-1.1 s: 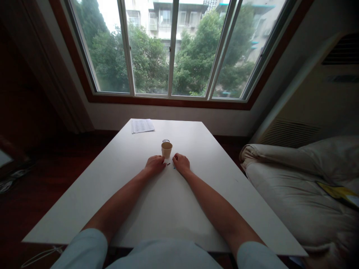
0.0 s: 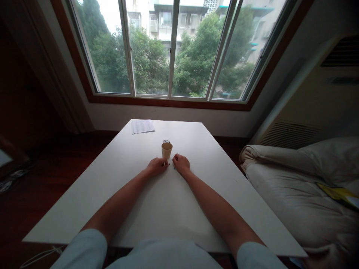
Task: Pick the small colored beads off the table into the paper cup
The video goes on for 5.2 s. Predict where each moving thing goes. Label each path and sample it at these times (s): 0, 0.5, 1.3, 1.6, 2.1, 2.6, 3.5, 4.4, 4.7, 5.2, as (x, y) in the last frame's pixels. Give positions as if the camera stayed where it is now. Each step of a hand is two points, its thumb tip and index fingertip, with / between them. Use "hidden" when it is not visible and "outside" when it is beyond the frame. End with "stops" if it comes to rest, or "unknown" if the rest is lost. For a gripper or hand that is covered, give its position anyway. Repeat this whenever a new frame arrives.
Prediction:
left hand: (167, 166)/(167, 166) (167, 166)/(169, 166) (164, 163)/(166, 163) (164, 163)/(165, 163) (165, 162)/(166, 163) (165, 162)/(166, 163) (164, 159)/(166, 160) (164, 148)/(166, 148) (165, 149)/(167, 149) (154, 151)/(157, 149)
right hand: (175, 158)/(175, 160) (175, 158)/(175, 160) (174, 158)/(175, 160) (174, 158)/(175, 160) (174, 158)/(174, 160) (174, 158)/(174, 160) (176, 155)/(174, 153) (172, 157)/(171, 154) (174, 155)/(172, 155) (168, 164)/(166, 161)

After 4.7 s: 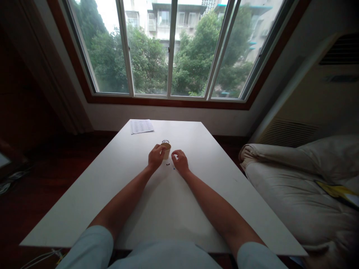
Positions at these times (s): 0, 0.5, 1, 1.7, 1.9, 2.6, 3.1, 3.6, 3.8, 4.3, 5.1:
left hand: (165, 149)/(167, 149) (154, 151)/(157, 149) (158, 159)/(160, 159) (166, 163)/(169, 162) (172, 168)/(174, 162) (172, 167)/(174, 167) (165, 161)/(166, 162) (166, 165)/(167, 164) stops
right hand: (174, 155)/(172, 155) (168, 164)/(166, 161) (166, 164)/(165, 165) (179, 153)/(177, 155) (180, 153)/(177, 155) (177, 153)/(175, 156) (174, 162)/(171, 163) (173, 165)/(170, 166) (173, 163)/(171, 165) (175, 164)/(174, 164) (175, 162)/(173, 162)

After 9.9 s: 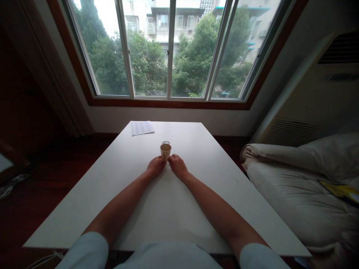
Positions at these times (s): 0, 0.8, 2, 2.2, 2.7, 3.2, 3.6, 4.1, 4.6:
left hand: (164, 164)/(166, 164) (165, 164)/(167, 164) (164, 153)/(166, 153) (163, 147)/(165, 146) (166, 146)/(167, 146) (161, 154)/(164, 155) (160, 174)/(163, 170) (161, 171)/(162, 171) (163, 169)/(163, 171)
right hand: (171, 161)/(169, 162) (167, 146)/(164, 147) (182, 149)/(179, 148) (177, 150)/(175, 150) (176, 151)/(174, 151) stops

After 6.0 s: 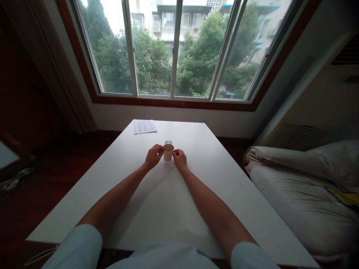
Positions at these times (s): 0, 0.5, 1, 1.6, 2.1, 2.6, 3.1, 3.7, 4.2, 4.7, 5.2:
brown paper cup: (168, 152) (168, 154) (162, 151) (177, 147) (186, 146) stops
left hand: (163, 150)/(165, 151) (168, 146)/(170, 148) (157, 148)/(158, 145) (166, 161)/(168, 157) (167, 163)/(168, 157) (164, 162)/(165, 159) (162, 162)/(164, 161) (165, 163)/(167, 158) stops
right hand: (175, 153)/(174, 153) (173, 153)/(174, 150) (162, 158)/(166, 147) (175, 152)/(180, 148) (183, 152)/(190, 145) (184, 152)/(191, 146) (178, 158)/(177, 155) (170, 166)/(169, 159) stops

